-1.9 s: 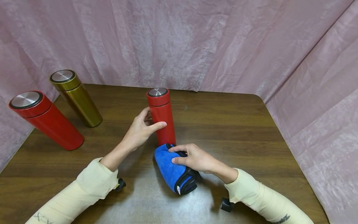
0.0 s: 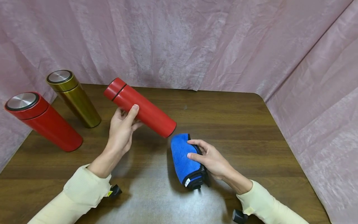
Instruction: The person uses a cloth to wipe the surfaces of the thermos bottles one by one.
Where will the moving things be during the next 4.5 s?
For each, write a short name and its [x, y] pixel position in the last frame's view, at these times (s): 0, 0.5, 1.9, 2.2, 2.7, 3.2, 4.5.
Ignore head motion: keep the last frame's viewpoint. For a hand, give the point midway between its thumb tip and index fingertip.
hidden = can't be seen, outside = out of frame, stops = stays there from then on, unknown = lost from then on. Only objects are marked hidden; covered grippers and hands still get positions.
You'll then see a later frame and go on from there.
red thermos bottle: hidden [139, 111] [144, 112] [146, 114] [147, 115] [146, 117] [142, 113]
blue cloth with black trim: hidden [188, 151] [182, 153] [180, 156] [182, 148] [193, 133] [183, 154]

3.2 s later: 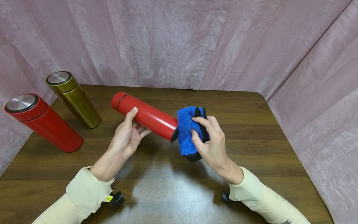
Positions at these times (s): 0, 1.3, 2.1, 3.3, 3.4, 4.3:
red thermos bottle: [145, 117] [141, 113] [121, 101] [110, 90] stops
blue cloth with black trim: [192, 133] [183, 154] [196, 155] [211, 150] [211, 150] [221, 124]
left hand: [139, 108] [135, 107] [121, 97] [109, 85] [109, 84] [112, 108]
right hand: [190, 125] [178, 146] [192, 144] [209, 138] [209, 138] [222, 116]

